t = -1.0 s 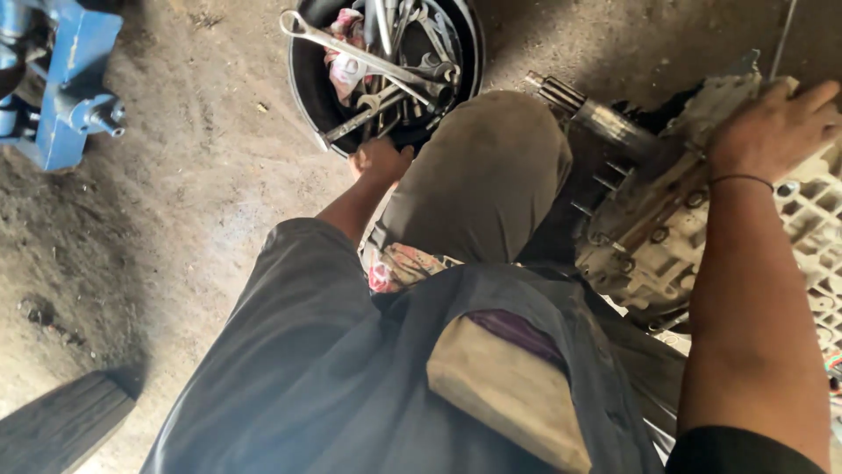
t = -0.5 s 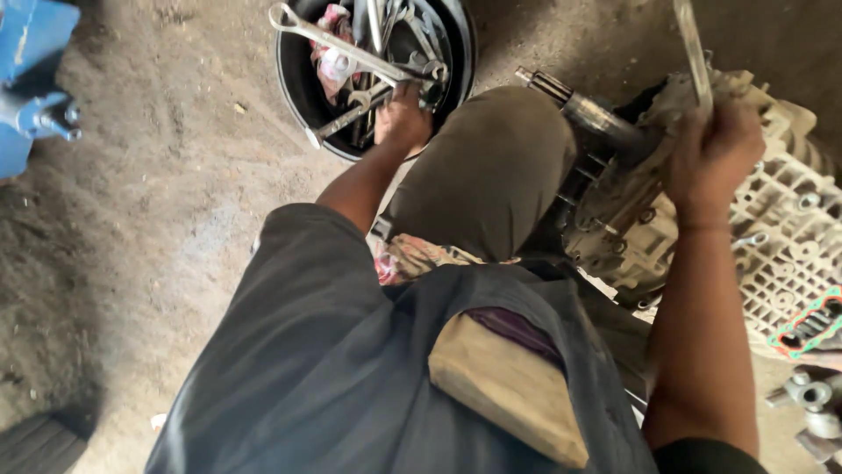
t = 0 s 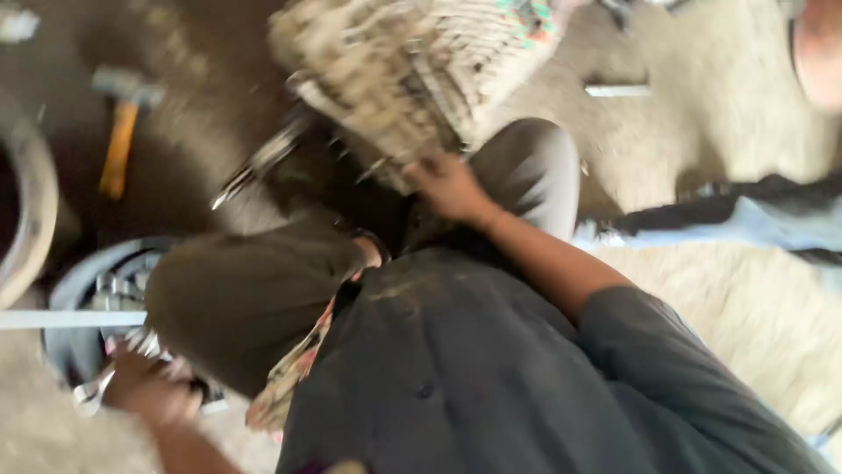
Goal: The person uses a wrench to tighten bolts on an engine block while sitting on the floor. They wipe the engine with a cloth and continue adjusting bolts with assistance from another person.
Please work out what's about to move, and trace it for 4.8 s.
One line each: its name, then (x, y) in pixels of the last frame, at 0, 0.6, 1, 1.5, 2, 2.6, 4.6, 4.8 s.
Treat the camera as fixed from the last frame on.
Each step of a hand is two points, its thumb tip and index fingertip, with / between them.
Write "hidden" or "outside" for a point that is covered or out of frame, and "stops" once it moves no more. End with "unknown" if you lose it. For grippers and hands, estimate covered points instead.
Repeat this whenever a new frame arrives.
long steel ring wrench: (286, 87) (332, 127) (362, 153) (295, 107) (295, 110) (307, 110) hidden hidden
hammer with orange handle: (122, 129) (122, 129) (122, 129) (122, 129) (141, 141) outside (466, 43) (466, 43)
left hand: (121, 339)/(135, 324) (470, 81)/(464, 80) unknown
right hand: (414, 170)/(419, 171) (413, 219)/(406, 206) (408, 183)/(413, 178) (355, 127)/(360, 119) (354, 138)/(360, 125) (344, 134)/(352, 124) (295, 52)/(317, 55) (309, 23)/(333, 34)

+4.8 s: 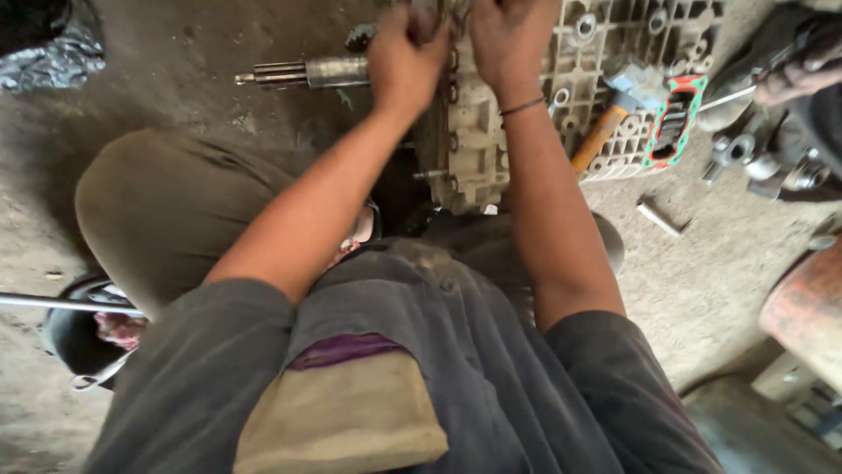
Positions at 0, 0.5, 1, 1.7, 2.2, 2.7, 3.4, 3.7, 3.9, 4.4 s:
long steel ring wrench: hidden hidden hidden (527, 11) outside outside (486, 30) (487, 36) (486, 41) (487, 47)
left hand: (443, 31)/(423, 36) (442, 7)/(443, 8) (453, 4)/outside outside outside outside outside outside outside outside
right hand: outside/(490, 10) outside unknown

